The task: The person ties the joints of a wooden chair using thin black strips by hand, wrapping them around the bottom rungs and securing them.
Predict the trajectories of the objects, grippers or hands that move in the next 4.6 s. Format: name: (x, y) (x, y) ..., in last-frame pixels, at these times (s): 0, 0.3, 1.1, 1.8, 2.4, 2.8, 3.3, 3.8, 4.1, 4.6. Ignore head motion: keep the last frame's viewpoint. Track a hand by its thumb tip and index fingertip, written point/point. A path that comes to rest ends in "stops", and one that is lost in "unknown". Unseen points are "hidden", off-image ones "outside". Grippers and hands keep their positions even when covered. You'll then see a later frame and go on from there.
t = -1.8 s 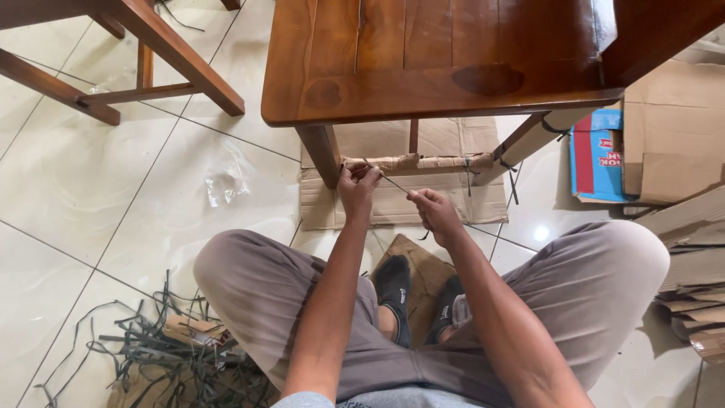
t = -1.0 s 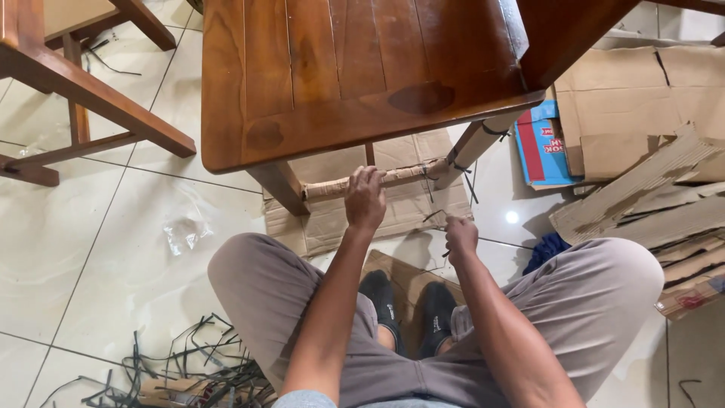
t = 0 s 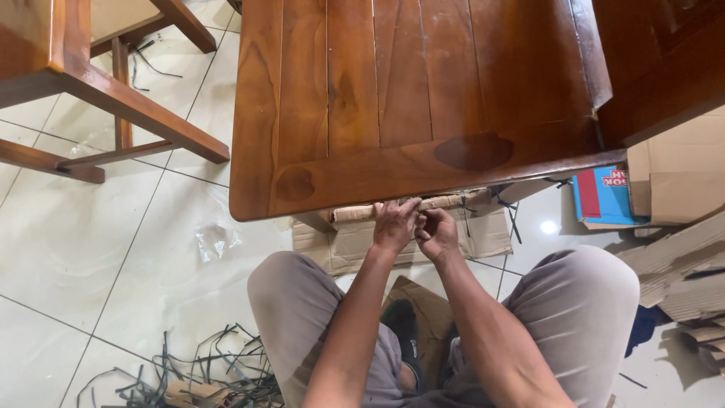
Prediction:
right hand: (430, 212)/(427, 210) (432, 209)/(433, 211) (427, 213)/(431, 216) (420, 226)/(419, 229) (427, 189)/(433, 192) (425, 192)/(435, 195) (444, 190)/(447, 202) (453, 210)/(443, 207) (418, 226)/(418, 213) (427, 218)/(427, 224)

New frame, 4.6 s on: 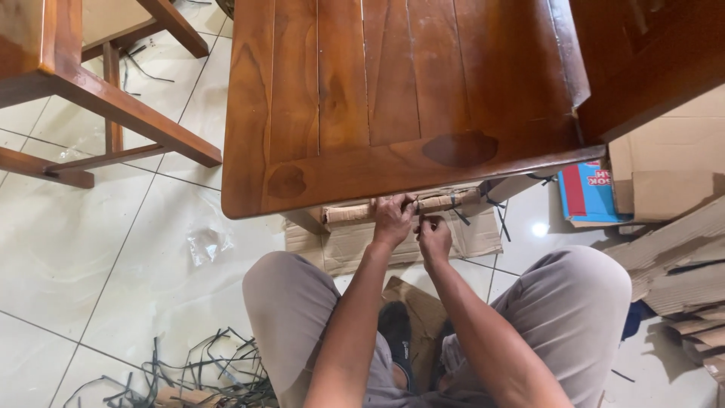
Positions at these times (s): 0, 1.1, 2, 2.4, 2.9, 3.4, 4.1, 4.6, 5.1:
thin black tying strip: (416, 210) (413, 227) (415, 224) stops
left hand: (414, 206)/(414, 205) (412, 233)/(411, 233) (416, 237)/(413, 234) (409, 233)/(409, 237) (412, 215)/(411, 221) (407, 216)/(412, 221) (411, 223)/(413, 218) (407, 222)/(410, 226) (407, 223)/(407, 225)
right hand: (422, 217)/(422, 222) (411, 250)/(407, 249) (411, 221)/(413, 218) (412, 225)/(409, 219) (412, 225)/(407, 226) (412, 225)/(409, 227) (412, 228)/(410, 224) (409, 233)/(403, 229) (409, 233)/(405, 229)

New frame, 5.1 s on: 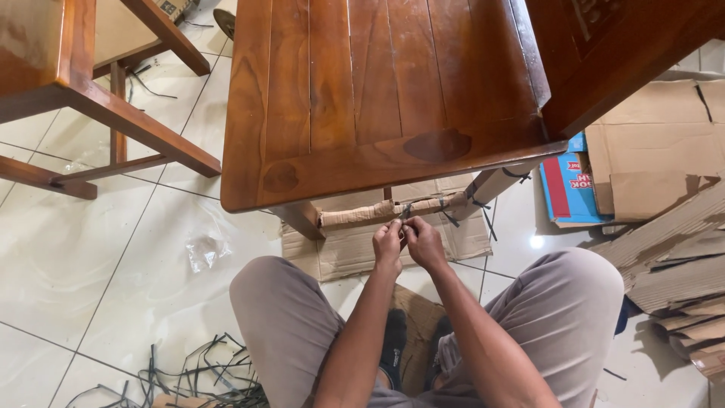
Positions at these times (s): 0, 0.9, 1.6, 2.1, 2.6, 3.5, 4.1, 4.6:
left hand: (400, 220)/(401, 222) (390, 187)/(388, 200) (395, 190)/(392, 199) (398, 211)/(395, 205) (399, 206)/(391, 211) (405, 210)/(400, 207) stops
right hand: (402, 230)/(399, 226) (406, 227)/(407, 227) (406, 229)/(407, 230) (407, 237)/(406, 237) (403, 239)/(403, 239) (406, 223)/(404, 210) (410, 213)/(404, 207) (409, 208)/(409, 206)

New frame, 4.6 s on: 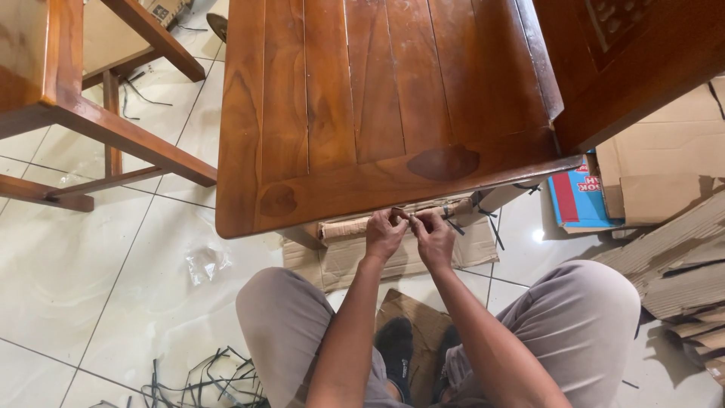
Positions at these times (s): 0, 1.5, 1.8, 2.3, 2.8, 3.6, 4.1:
thin black tying strip: (406, 218) (409, 217) (409, 218) (409, 223) (414, 227) (412, 233) (419, 238)
left hand: (407, 223)/(409, 220) (407, 225)/(407, 223) (404, 222)/(405, 219) (400, 220)/(402, 219) (412, 220)/(408, 218) (401, 238)/(401, 213) (391, 248)/(391, 232)
right hand: (414, 219)/(414, 217) (409, 221)/(409, 220) (409, 224)/(410, 223) (407, 241)/(408, 242) (419, 246)/(421, 242) (415, 258)/(418, 251) (404, 269)/(405, 262)

